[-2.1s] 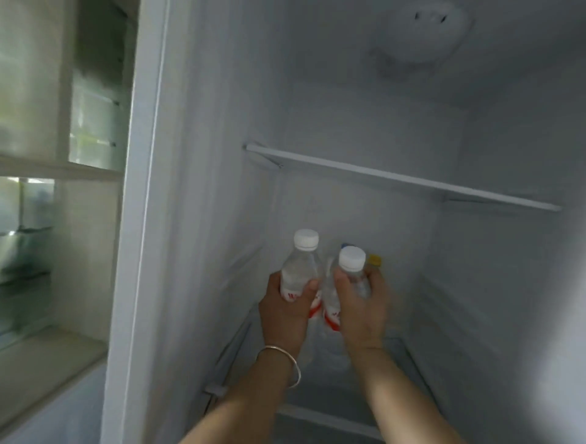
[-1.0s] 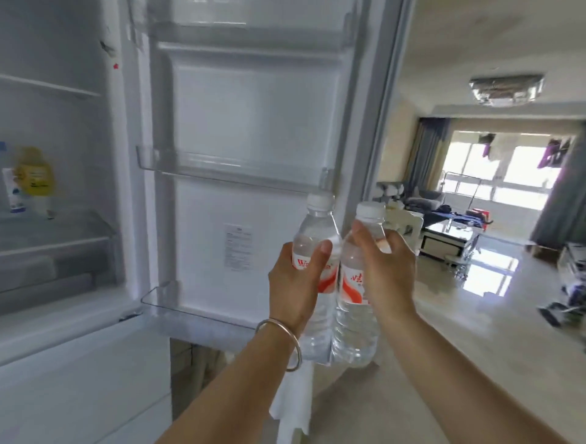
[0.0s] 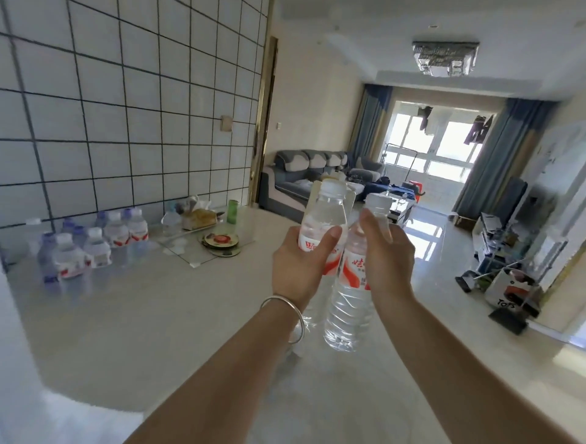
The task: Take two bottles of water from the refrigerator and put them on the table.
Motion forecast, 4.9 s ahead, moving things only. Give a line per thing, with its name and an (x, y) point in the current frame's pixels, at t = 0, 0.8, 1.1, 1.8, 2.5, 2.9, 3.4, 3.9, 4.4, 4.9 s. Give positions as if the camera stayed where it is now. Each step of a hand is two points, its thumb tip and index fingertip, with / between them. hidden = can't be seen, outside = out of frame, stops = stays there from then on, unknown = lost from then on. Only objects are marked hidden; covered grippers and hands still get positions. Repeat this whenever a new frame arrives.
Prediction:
water bottle with white cap and red label: (320, 252) (231, 202) (183, 201) (135, 228) (130, 245) stops
water bottle with white cap and red label: (358, 272) (251, 209) (204, 205) (155, 230) (149, 237) stops
left hand: (335, 230)/(323, 232) (245, 190)/(224, 191) (197, 190)/(179, 194) (149, 224)/(130, 224) (144, 240)/(122, 240) (143, 237)/(121, 242) (148, 238)/(130, 236) (180, 254)/(168, 248) (216, 277)/(202, 273) (269, 335)/(253, 324)
right hand: (362, 205)/(363, 217) (243, 175)/(245, 185) (195, 172)/(195, 179) (146, 214)/(150, 216) (142, 225)/(145, 227) (142, 226)/(145, 228) (154, 234)/(158, 224) (186, 240)/(186, 233) (227, 265)/(226, 262) (275, 322)/(271, 310)

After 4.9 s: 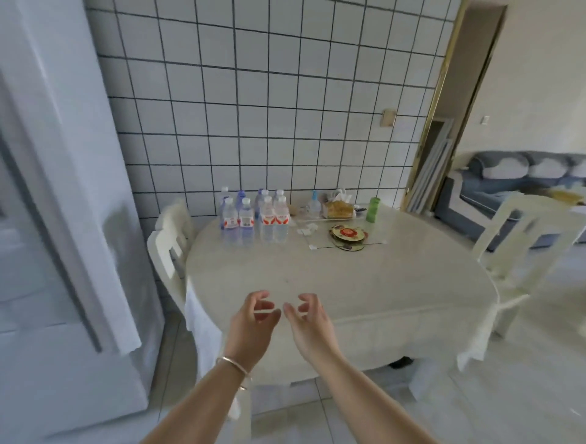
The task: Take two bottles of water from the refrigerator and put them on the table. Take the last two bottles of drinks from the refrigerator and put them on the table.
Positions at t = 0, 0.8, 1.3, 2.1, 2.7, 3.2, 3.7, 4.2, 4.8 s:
clear bottle with light blue cap and white label: hidden hidden (25, 119) (25, 119) (25, 119) (31, 119) (20, 114) outside outside
drink bottle with yellow cap and yellow label: hidden (36, 120) (36, 120) (36, 120) (36, 120) (47, 119) (35, 112) outside outside
left hand: (277, 311)/(271, 295) outside outside outside (13, 134)/(10, 128) (45, 128)/(31, 120) (29, 118)/(20, 115) outside outside
right hand: (285, 301)/(298, 293) outside outside outside (38, 130)/(54, 129) (40, 129)/(54, 122) (25, 120)/(44, 115) outside outside

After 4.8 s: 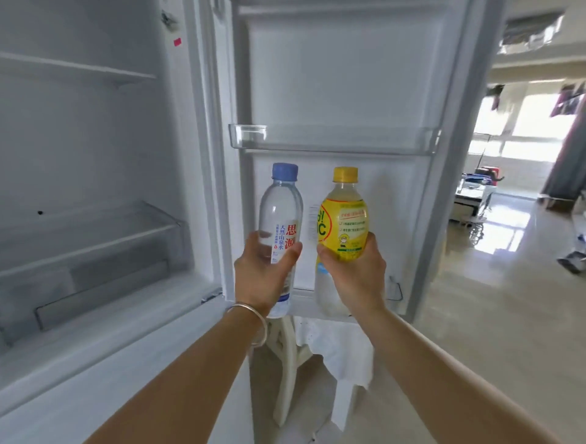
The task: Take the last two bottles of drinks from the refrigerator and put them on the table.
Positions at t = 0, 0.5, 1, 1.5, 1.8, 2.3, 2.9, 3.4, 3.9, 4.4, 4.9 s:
clear bottle with light blue cap and white label: (279, 238) (518, 265) (517, 220) (457, 212) (411, 215) (331, 224) (303, 241) (300, 247) (303, 245) stops
drink bottle with yellow cap and yellow label: (341, 240) outside (578, 231) (480, 210) (429, 207) (348, 217) (317, 232) (316, 237) stops
left hand: (297, 242)/(275, 237) (552, 272)/(505, 264) (534, 224)/(512, 223) (471, 211)/(451, 214) (420, 213)/(407, 218) (337, 225)/(330, 228) (312, 243)/(300, 243) (309, 250)/(296, 248) (317, 246)/(293, 247) (335, 233)/(323, 228) (406, 209)/(406, 200)
right hand: (317, 245)/(342, 233) (554, 272)/(570, 266) (556, 230)/(573, 232) (467, 214)/(473, 212) (420, 212)/(425, 209) (343, 226)/(344, 220) (313, 243)/(315, 235) (312, 248)/(313, 238) (320, 250)/(316, 241) (343, 222)/(336, 217) (395, 213)/(385, 210)

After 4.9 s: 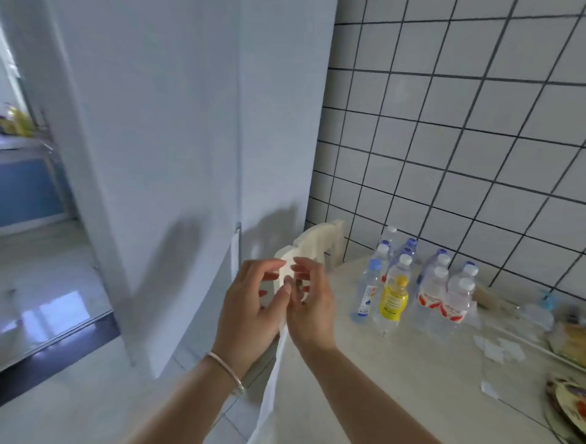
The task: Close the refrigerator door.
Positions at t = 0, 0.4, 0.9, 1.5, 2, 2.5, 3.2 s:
white refrigerator door: (146, 165) (146, 165) (56, 137) (92, 103) (142, 101) (176, 103) (181, 99)
left hand: (287, 284)/(291, 265) (130, 258)/(95, 246) (15, 233)/(3, 223) (3, 166)/outside (67, 139)/(74, 140) (128, 136)/(127, 131) (147, 136)/(147, 133)
right hand: (285, 277)/(288, 261) (131, 282)/(149, 245) (21, 253)/(57, 216) (46, 193)/(45, 168) (104, 164)/(93, 144) (144, 157)/(139, 138) (150, 153)/(149, 136)

